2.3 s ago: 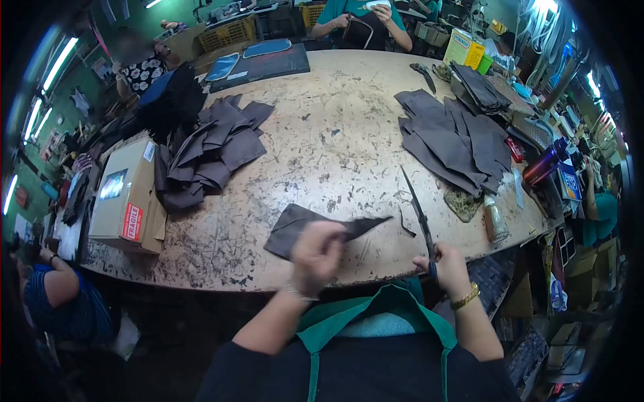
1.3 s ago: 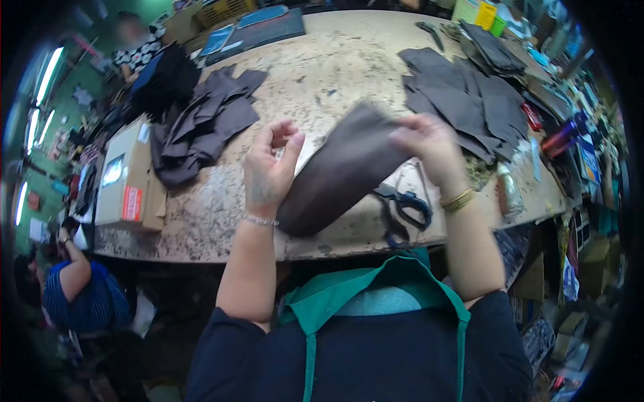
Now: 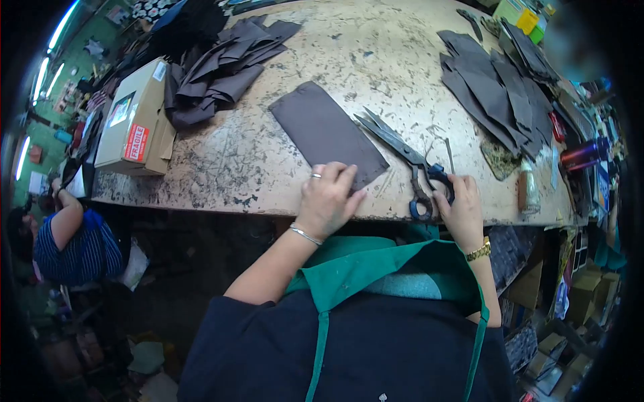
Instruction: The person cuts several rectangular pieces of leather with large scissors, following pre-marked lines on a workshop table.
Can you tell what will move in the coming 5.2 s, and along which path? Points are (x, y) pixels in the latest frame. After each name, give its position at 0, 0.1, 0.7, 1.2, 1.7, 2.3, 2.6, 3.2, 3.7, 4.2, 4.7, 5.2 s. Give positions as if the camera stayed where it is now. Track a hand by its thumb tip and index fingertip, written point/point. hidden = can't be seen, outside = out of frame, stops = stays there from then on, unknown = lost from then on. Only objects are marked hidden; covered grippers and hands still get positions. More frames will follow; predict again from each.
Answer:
large black scissors with blue handles: (415, 161) (415, 160) (418, 162) (416, 169) (432, 218) (463, 216) (439, 225) (428, 216) (428, 215) (423, 206) (423, 197) (421, 195)
dark brown rectangular leather piece: (328, 136) (327, 140) (296, 160) (276, 150) (324, 172) (333, 174) (336, 171) stops
left hand: (361, 193)/(354, 170) (352, 196)/(342, 171) (265, 204)/(267, 195) (328, 138)/(320, 129) (379, 182)/(380, 175) (393, 193)/(393, 181) (394, 186)/(395, 180) (394, 190)/(397, 184) (394, 191)/(398, 184) (393, 192)/(398, 185) (392, 197)/(398, 189) (390, 197)/(397, 188)
right hand: (440, 194)/(451, 177) (437, 197)/(446, 181) (437, 200)/(442, 194) (429, 203)/(441, 201) (439, 277)/(437, 275) (462, 257)/(460, 256) (441, 283)/(444, 280) (426, 264)/(429, 263) (428, 263)/(434, 269) (420, 248)/(430, 256) (419, 233)/(423, 243) (415, 232)/(429, 244)

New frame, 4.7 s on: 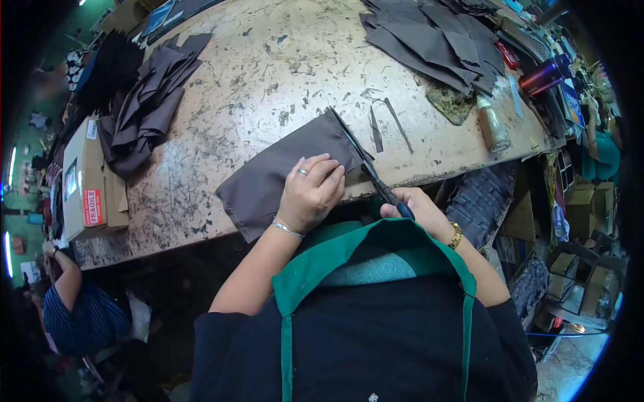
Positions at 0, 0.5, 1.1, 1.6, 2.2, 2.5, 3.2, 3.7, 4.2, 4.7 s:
large black scissors with blue handles: (370, 171) (369, 168) (412, 119) stops
dark brown rectangular leather piece: (283, 171) (282, 171) (279, 164) (383, 128) (406, 51) stops
dark brown rectangular leather piece: hidden hidden hidden hidden (141, 81) (147, 80) (244, 172) (245, 174) (271, 174) (247, 180)
left hand: (339, 180)/(342, 169) (338, 180)/(341, 169) (312, 180)/(318, 173) (247, 155)/(249, 149) (134, 83)/(128, 80) (138, 80)/(137, 80) (291, 189)/(289, 169) (302, 191)/(301, 171) (312, 220)/(308, 220) (233, 195)/(217, 174)
right hand: (377, 210)/(387, 218) (374, 209)/(395, 216) (419, 158)/(437, 143) (426, 74)/(424, 71) (307, 214)/(299, 179) (302, 215)/(300, 179) (307, 215)/(313, 187) (311, 163)/(314, 141) (354, 136)/(354, 117) (421, 153)/(427, 140)

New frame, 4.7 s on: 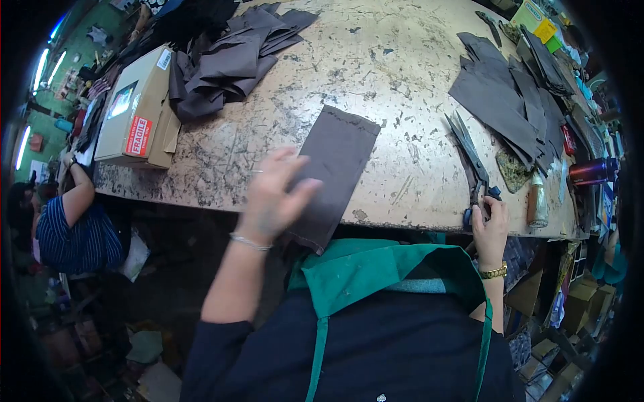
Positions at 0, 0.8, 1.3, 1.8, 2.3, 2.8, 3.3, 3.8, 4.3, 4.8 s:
large black scissors with blue handles: (477, 171) (483, 200) (431, 218) (422, 206) (419, 207) (418, 207) (416, 200) stops
dark brown rectangular leather piece: (332, 176) (298, 164) (331, 161) (337, 157) (335, 157) (334, 156) (336, 156) (338, 160) stops
left hand: (313, 185)/(304, 158) (335, 185)/(333, 184) (383, 169)/(389, 158) (388, 175)/(398, 165) (388, 174)/(399, 164) (388, 173)/(399, 163) (387, 176)/(399, 165) (392, 180)/(402, 172) (391, 180)/(401, 172) (389, 188)/(401, 179)
right hand: (478, 208)/(487, 198) (477, 225)/(486, 227) (445, 277)/(436, 271) (423, 248)/(423, 250) (416, 249)/(414, 246) (415, 250)/(417, 253) (409, 237)/(416, 247) (410, 229)/(417, 245) (407, 229)/(412, 244) (403, 223)/(414, 241)

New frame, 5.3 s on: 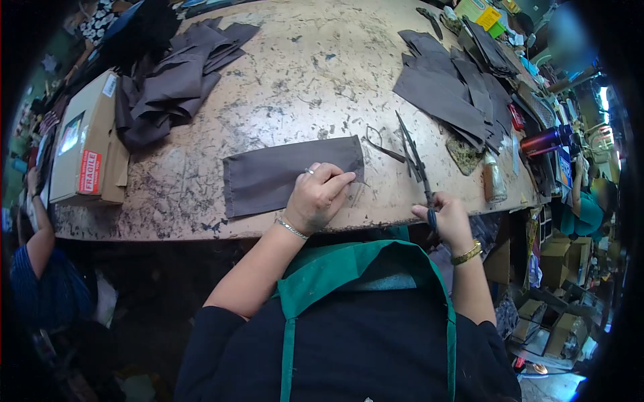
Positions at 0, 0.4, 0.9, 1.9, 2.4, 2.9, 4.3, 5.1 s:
dark brown rectangular leather piece: (290, 175) (280, 232) (442, 98) (433, 88) stops
dark brown rectangular leather piece: hidden hidden (179, 75) (243, 128) (308, 170) (308, 160) (309, 154) (306, 154)
left hand: (345, 187)/(353, 177) (360, 219)/(376, 202) (167, 75)/(162, 68) (275, 166)/(274, 151) (257, 138)/(239, 121) (211, 156)/(203, 151) (340, 185)/(344, 160) (347, 172)/(358, 156)
right hand: (413, 210)/(430, 213) (381, 230)/(371, 186) (478, 95)/(480, 90) (337, 176)/(336, 159) (348, 169)/(341, 153) (356, 153)/(355, 137) (436, 216)/(444, 203) (365, 139)/(364, 122)

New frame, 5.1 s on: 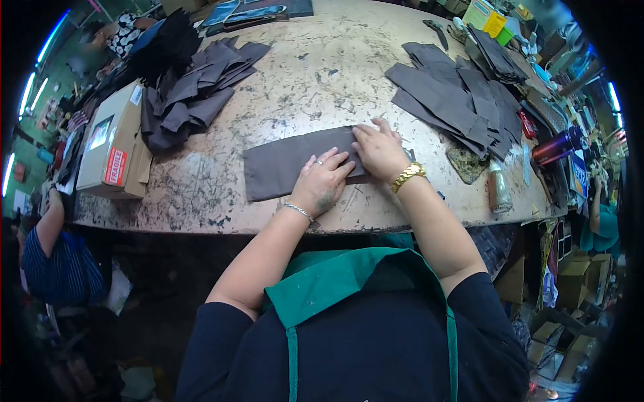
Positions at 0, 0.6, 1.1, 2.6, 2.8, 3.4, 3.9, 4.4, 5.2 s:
large black scissors with blue handles: (418, 179) (418, 179) (441, 208) (384, 221) (381, 215) stops
dark brown rectangular leather piece: (305, 162) (310, 163) (297, 179) (294, 185) (294, 186) (296, 187) (302, 192) (304, 193) (305, 197)
left hand: (341, 178)/(352, 164) (326, 193)/(330, 161) (277, 221)/(269, 210) (352, 189)/(354, 180) (354, 191)/(356, 182) (355, 192)/(357, 185) (360, 206)/(362, 198) stops
right hand: (359, 147)/(359, 132) (430, 218)/(433, 204) (432, 252)/(442, 245) (387, 261)/(401, 265) (384, 255)/(394, 260) (378, 257)/(393, 259) (379, 251)/(393, 259) (378, 251)/(392, 260) (372, 252)/(391, 261)

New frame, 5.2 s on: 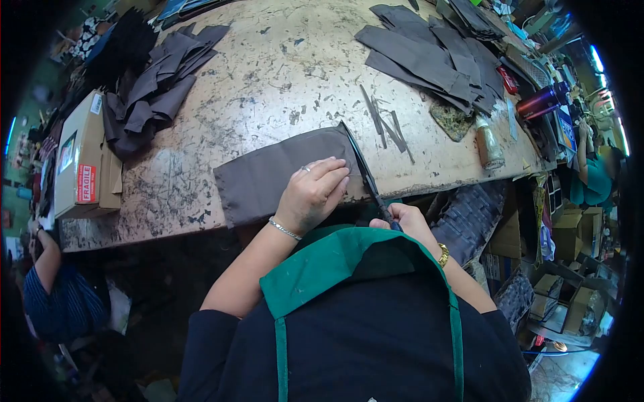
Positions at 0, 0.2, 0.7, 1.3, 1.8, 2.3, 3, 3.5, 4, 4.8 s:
large black scissors with blue handles: (369, 183) (367, 179) (361, 178) (377, 183) (375, 173) (374, 176) (423, 131) (331, 79) stops
dark brown rectangular leather piece: (285, 176) (282, 174) (283, 176) (286, 174) (290, 175) (290, 175) (295, 175) (333, 174) (401, 57) (401, 57)
dark brown rectangular leather piece: hidden hidden hidden hidden hidden hidden hidden hidden (132, 85) (48, 81)
left hand: (345, 181)/(345, 172) (343, 181)/(344, 172) (346, 186)/(347, 176) (351, 172)/(349, 162) (353, 169)/(353, 160) (353, 172)/(354, 161) (312, 152)/(302, 134) (309, 159)/(299, 147) (139, 85)/(136, 84) (59, 69)/(64, 65)
right hand: (367, 224)/(388, 231) (372, 222)/(385, 229) (367, 220)/(384, 230) (378, 226)/(393, 232) (372, 220)/(393, 230) (369, 224)/(393, 232) (419, 170)/(439, 166) (367, 126)/(364, 107) (441, 84)/(451, 64) (408, 242)/(397, 234)

